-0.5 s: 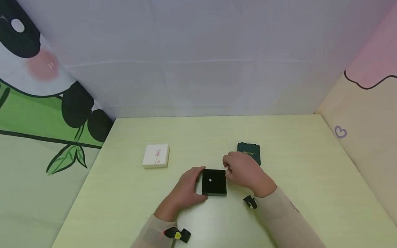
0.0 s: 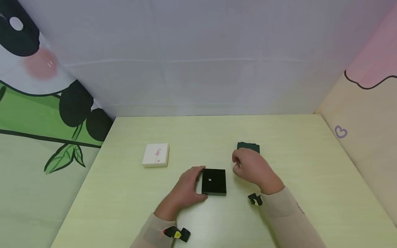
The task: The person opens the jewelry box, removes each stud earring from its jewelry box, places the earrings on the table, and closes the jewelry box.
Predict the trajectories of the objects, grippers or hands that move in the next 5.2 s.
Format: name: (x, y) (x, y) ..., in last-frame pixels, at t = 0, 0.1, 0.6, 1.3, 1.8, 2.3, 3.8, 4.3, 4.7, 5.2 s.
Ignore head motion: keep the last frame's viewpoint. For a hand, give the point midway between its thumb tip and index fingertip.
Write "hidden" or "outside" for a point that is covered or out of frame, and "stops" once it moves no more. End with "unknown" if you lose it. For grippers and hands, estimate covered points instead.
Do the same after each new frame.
small star stud earring: (235, 163) (235, 165) hidden hidden hidden hidden (247, 167) stops
right hand: (232, 164) (233, 165) (241, 166) (243, 166) (243, 167) (242, 163) (200, 171) (200, 173) (203, 172) (206, 175)

